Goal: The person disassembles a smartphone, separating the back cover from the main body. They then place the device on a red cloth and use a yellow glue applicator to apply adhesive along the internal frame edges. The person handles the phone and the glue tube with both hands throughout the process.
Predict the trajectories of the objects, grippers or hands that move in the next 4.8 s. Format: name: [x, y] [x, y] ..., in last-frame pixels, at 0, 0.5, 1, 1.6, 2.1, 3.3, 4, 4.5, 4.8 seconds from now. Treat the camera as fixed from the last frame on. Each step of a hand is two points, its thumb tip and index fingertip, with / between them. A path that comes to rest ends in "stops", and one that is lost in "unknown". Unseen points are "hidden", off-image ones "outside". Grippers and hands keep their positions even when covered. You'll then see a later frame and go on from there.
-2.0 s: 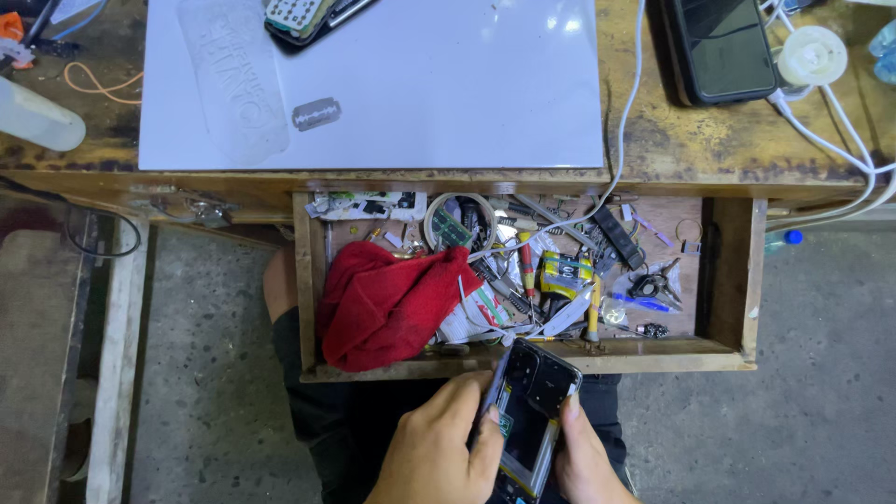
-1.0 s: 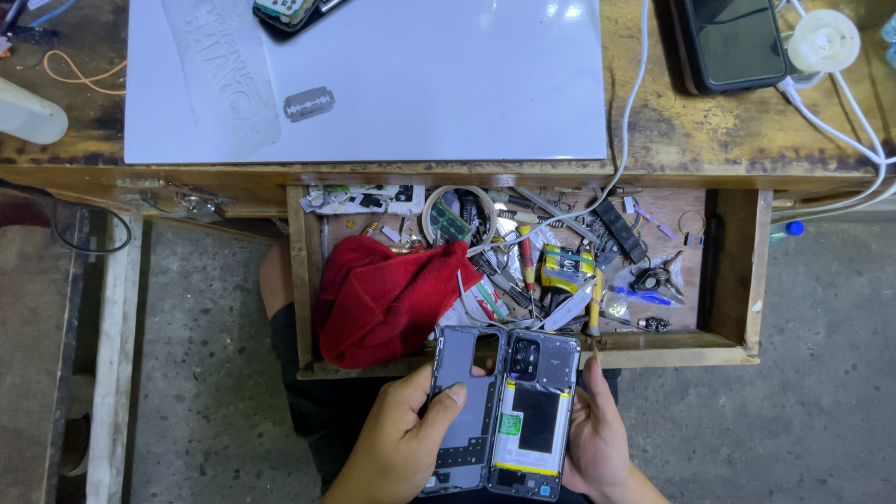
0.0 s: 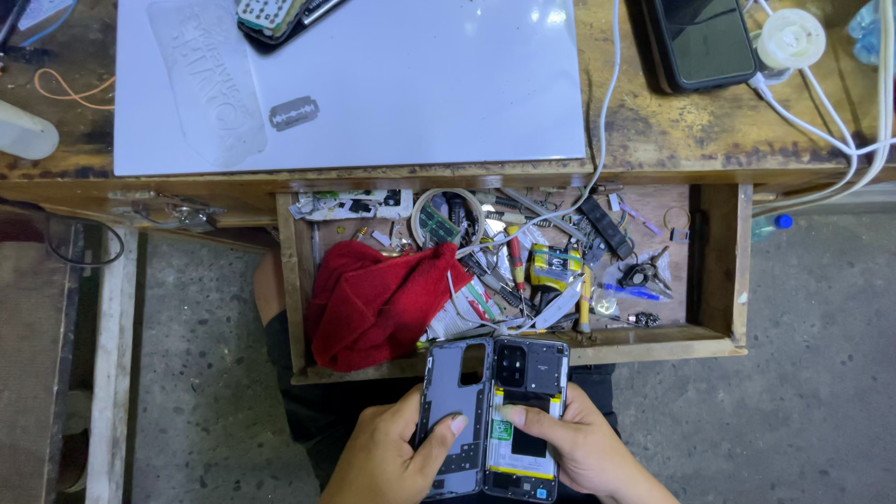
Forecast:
smartphone body with exposed battery: [525, 417] [522, 416] [522, 404] [523, 399] [521, 397] [529, 412] [530, 405] [528, 423] [527, 422]
left hand: [456, 419]/[456, 386] [452, 419]/[457, 383] [453, 407]/[459, 383] [456, 403]/[460, 384] [454, 400]/[458, 381] [468, 426]/[465, 386] [461, 422]/[464, 380] [460, 442]/[458, 393] [462, 458]/[457, 413]
right hand: [514, 413]/[498, 394] [528, 396]/[502, 383] [576, 338]/[502, 361] [589, 332]/[501, 357] [595, 335]/[506, 358] [511, 413]/[500, 399] [506, 421]/[500, 388] [502, 448]/[512, 375] [500, 447]/[520, 360]

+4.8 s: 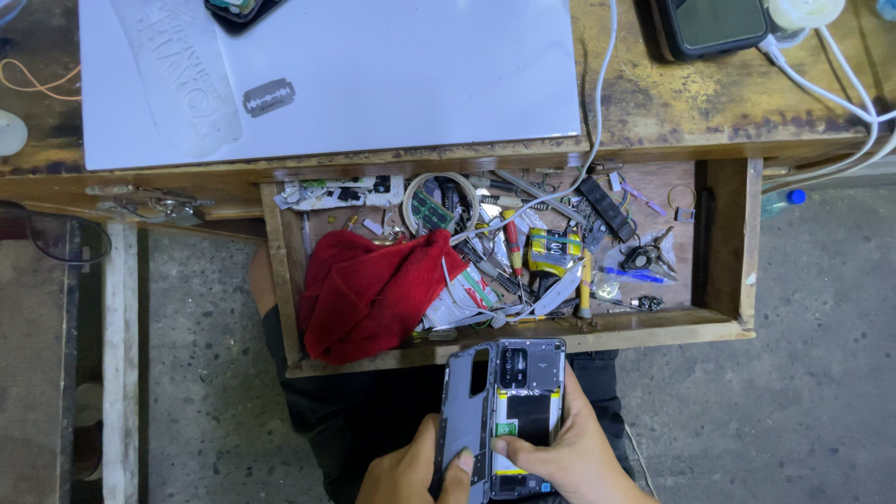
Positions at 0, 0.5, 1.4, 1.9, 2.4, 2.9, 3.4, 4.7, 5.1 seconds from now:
smartphone body with exposed battery: [528, 417] [534, 416] [568, 420] [580, 413] [584, 403] [577, 399] [572, 399] [568, 392] [554, 362]
dark phone back cover: [466, 423] [478, 426] [403, 412] [410, 387] [350, 264] [343, 99] stops
left hand: [461, 456]/[457, 409] [465, 472]/[458, 433] [407, 452]/[404, 399] [418, 414]/[414, 360] [335, 297]/[345, 284] [344, 205]/[290, 164] [531, 436]/[527, 416] [525, 435]/[530, 394] [505, 406]/[514, 392]
right hand: [500, 444]/[521, 353] [504, 428]/[532, 355] [578, 431]/[517, 361] [587, 429]/[536, 363] [587, 409]/[548, 350] [573, 381]/[548, 349] [571, 400]/[566, 355] [564, 369]/[558, 343] [551, 367]/[551, 325]

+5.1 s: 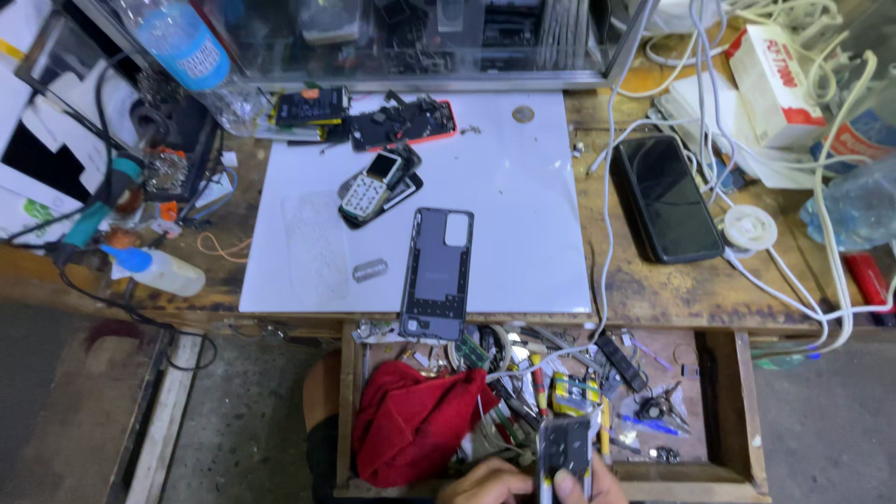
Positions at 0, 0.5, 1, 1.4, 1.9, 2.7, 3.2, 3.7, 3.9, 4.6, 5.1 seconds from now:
smartphone body with exposed battery: [564, 465] [566, 411] [577, 260] [587, 249] [610, 243] [605, 251] [608, 246] [614, 265] stops
dark phone back cover: [437, 273] [437, 273] [431, 283] [265, 246] [244, 206] stops
red cloth: [410, 420] [410, 420] [410, 420] [410, 420] [410, 420] [410, 420] [410, 420] [410, 420] [410, 420] [393, 371] [335, 353]
small keypad phone on black phone parts: [372, 185] [372, 185] [372, 185] [372, 185] [372, 185] [377, 151] [329, 139] stops
left hand: [521, 503]/[529, 491] [432, 402]/[422, 393] [433, 365]/[437, 338] [290, 324]/[284, 294] [462, 313]/[434, 238] [402, 199]/[377, 115] [386, 294]/[363, 247] [289, 252]/[303, 224] [203, 156]/[205, 155] [404, 425]/[397, 422] [112, 313]/[144, 299]
right hand: [562, 476]/[562, 435] [574, 420]/[577, 367] [569, 323]/[600, 224] [587, 313]/[615, 219] [599, 300]/[639, 224] [595, 301]/[622, 236] [597, 292]/[624, 237] [599, 311]/[624, 255] [621, 331]/[657, 282] [441, 422]/[448, 362] [515, 415]/[493, 390]

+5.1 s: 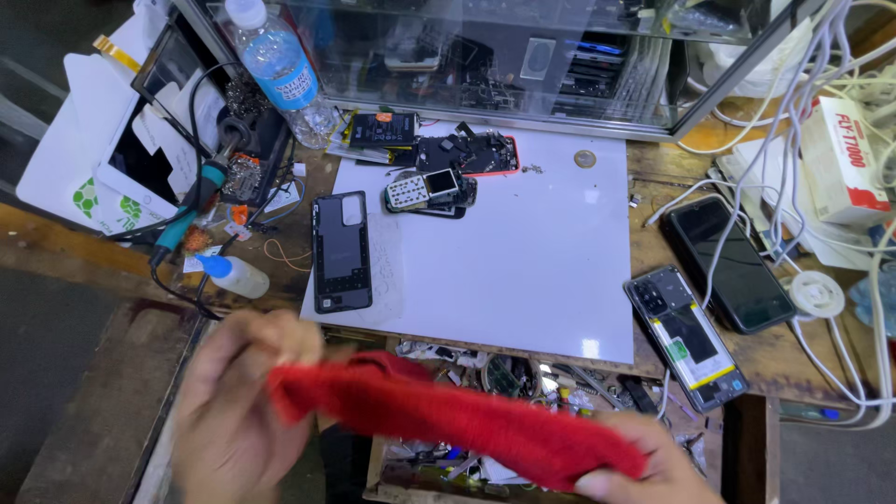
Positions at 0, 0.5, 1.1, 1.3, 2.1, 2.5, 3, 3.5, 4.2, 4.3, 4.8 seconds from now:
smartphone body with exposed battery: [685, 339] [685, 339] [685, 339] [685, 339] [685, 339] [685, 339] [695, 347] [694, 348] [603, 316] [581, 300] [592, 277]
red cloth: [455, 417] [540, 417] [552, 407] [548, 433] [537, 294] [535, 295] [538, 307] [547, 282] stops
left hand: [258, 361]/[281, 347] [444, 412]/[428, 325] [412, 397]/[415, 383] [394, 426]/[394, 403] [473, 261]/[463, 231] [530, 315]/[506, 239] [537, 322]/[509, 245] [533, 318]/[505, 245] [527, 313]/[498, 246] [509, 307]/[485, 250] [496, 328]/[504, 292]
right hand: [585, 474]/[558, 443] [618, 465]/[603, 423] [698, 415]/[703, 382] [732, 441]/[715, 417] [607, 293]/[613, 240] [534, 340]/[556, 261] [667, 397]/[727, 330] [676, 389]/[738, 335] [607, 374]/[633, 292] [591, 351]/[601, 264] [610, 330]/[614, 265]

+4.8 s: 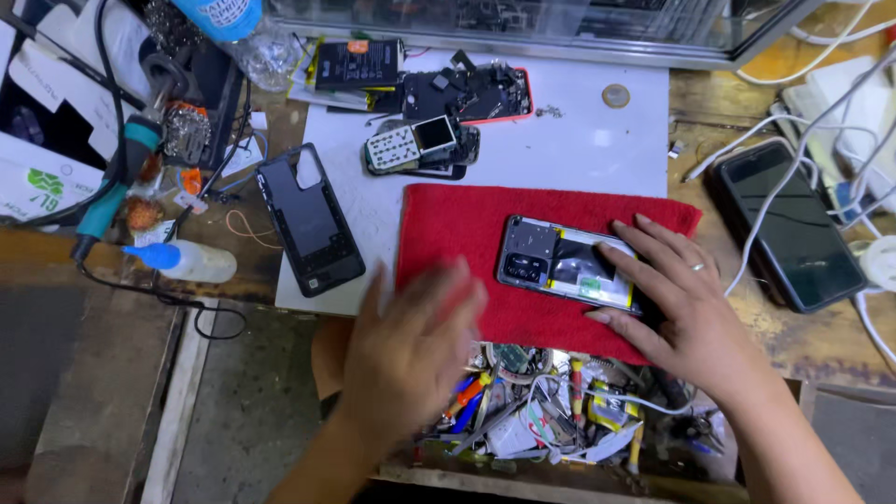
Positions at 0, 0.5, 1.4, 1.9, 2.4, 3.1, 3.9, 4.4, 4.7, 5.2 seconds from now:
smartphone body with exposed battery: [577, 267] [561, 279] [558, 277] [552, 291] [552, 291] [552, 291] [544, 298] [549, 294] stops
orange screwdriver with yellow cap: [468, 395] [470, 421] [464, 284] [316, 317] [243, 318] [255, 313] [370, 307] [509, 259] [519, 255] [534, 253]
left hand: [466, 338]/[472, 298] [474, 427]/[464, 395] [474, 307]/[454, 277] [342, 302]/[306, 264] [260, 301]/[254, 277] [271, 291]/[263, 267] [393, 312]/[394, 301] [523, 285]/[494, 259] [523, 277]/[504, 246] [526, 286]/[523, 252]
right hand: [599, 328]/[601, 254] [580, 334]/[592, 255] [581, 332]/[592, 253] [575, 243]/[609, 169] [605, 148]/[639, 181] [594, 155]/[638, 204] [560, 348]/[570, 270] [565, 339]/[564, 274] stops

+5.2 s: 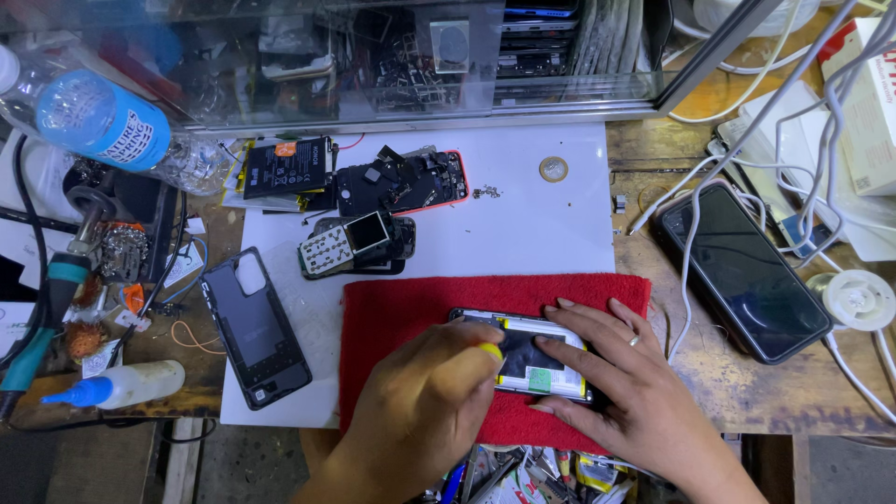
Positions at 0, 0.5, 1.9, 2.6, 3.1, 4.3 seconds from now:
smartphone body with exposed battery: [532, 358] [534, 361] [526, 365] [515, 365] [516, 365] [524, 365]
orange screwdriver with yellow cap: [491, 353] hidden [469, 359] [465, 332] [466, 321] [489, 329]
left hand: [493, 374]/[478, 355] [516, 361]/[495, 340] [500, 363]/[468, 354] [487, 346]/[450, 317] [485, 335]/[443, 311] [511, 337]/[477, 321]
right hand: [547, 409]/[544, 342] [545, 412]/[547, 336] [539, 419]/[543, 338] [492, 424]/[495, 342] [499, 410]/[510, 326] [512, 415]/[523, 336]

